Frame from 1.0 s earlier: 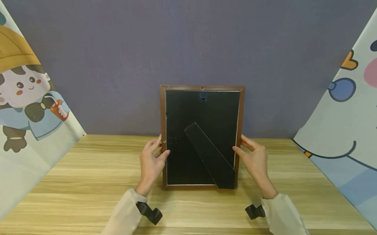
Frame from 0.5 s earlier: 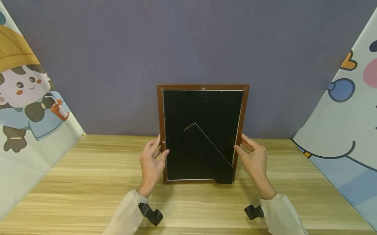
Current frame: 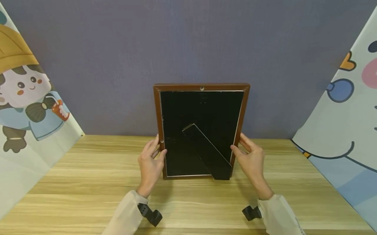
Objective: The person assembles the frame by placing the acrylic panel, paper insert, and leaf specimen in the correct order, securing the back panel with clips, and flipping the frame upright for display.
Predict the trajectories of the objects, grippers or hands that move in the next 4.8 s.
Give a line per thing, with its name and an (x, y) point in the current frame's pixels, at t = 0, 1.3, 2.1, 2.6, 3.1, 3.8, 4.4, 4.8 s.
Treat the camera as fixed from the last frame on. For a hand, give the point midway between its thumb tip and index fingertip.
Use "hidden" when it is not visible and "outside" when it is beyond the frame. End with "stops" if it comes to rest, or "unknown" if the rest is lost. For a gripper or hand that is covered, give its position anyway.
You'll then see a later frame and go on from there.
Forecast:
right hand: (239, 141) (235, 146) (216, 161) (215, 166) (208, 172) (208, 179) (208, 188) (207, 190)

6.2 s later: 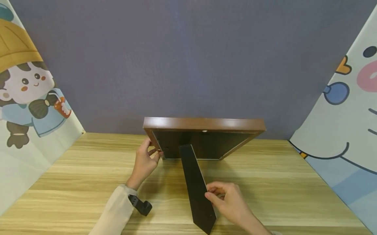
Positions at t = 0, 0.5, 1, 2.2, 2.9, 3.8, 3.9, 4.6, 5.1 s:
left hand: (161, 149) (161, 149) (161, 150) (162, 151) (163, 155) (162, 159) (162, 159) (161, 165) (164, 171)
right hand: (206, 194) (209, 192) (229, 169) (241, 151) (238, 144) (218, 178) (217, 183) (223, 180) (224, 173)

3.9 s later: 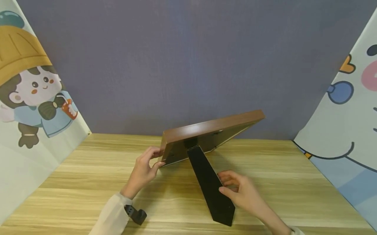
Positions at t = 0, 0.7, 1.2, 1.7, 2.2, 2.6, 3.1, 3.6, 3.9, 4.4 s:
brown wooden picture frame: (203, 138) (201, 137) (198, 138) (197, 140) (198, 140) (199, 140) (200, 140) (200, 141) (201, 142) (204, 146)
left hand: (165, 159) (164, 165) (167, 171) (170, 175) (173, 177) (176, 176) (181, 179) (187, 185) (192, 189) (203, 195)
right hand: (220, 183) (225, 179) (226, 172) (226, 168) (226, 165) (228, 160) (233, 147) (231, 145) (236, 143) (244, 142)

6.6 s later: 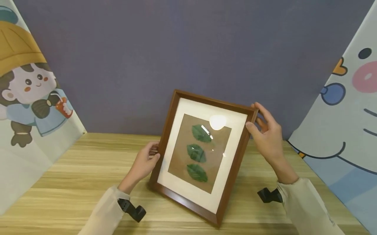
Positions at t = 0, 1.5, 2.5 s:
left hand: (160, 149) (159, 162) unknown
right hand: (255, 112) (238, 100) unknown

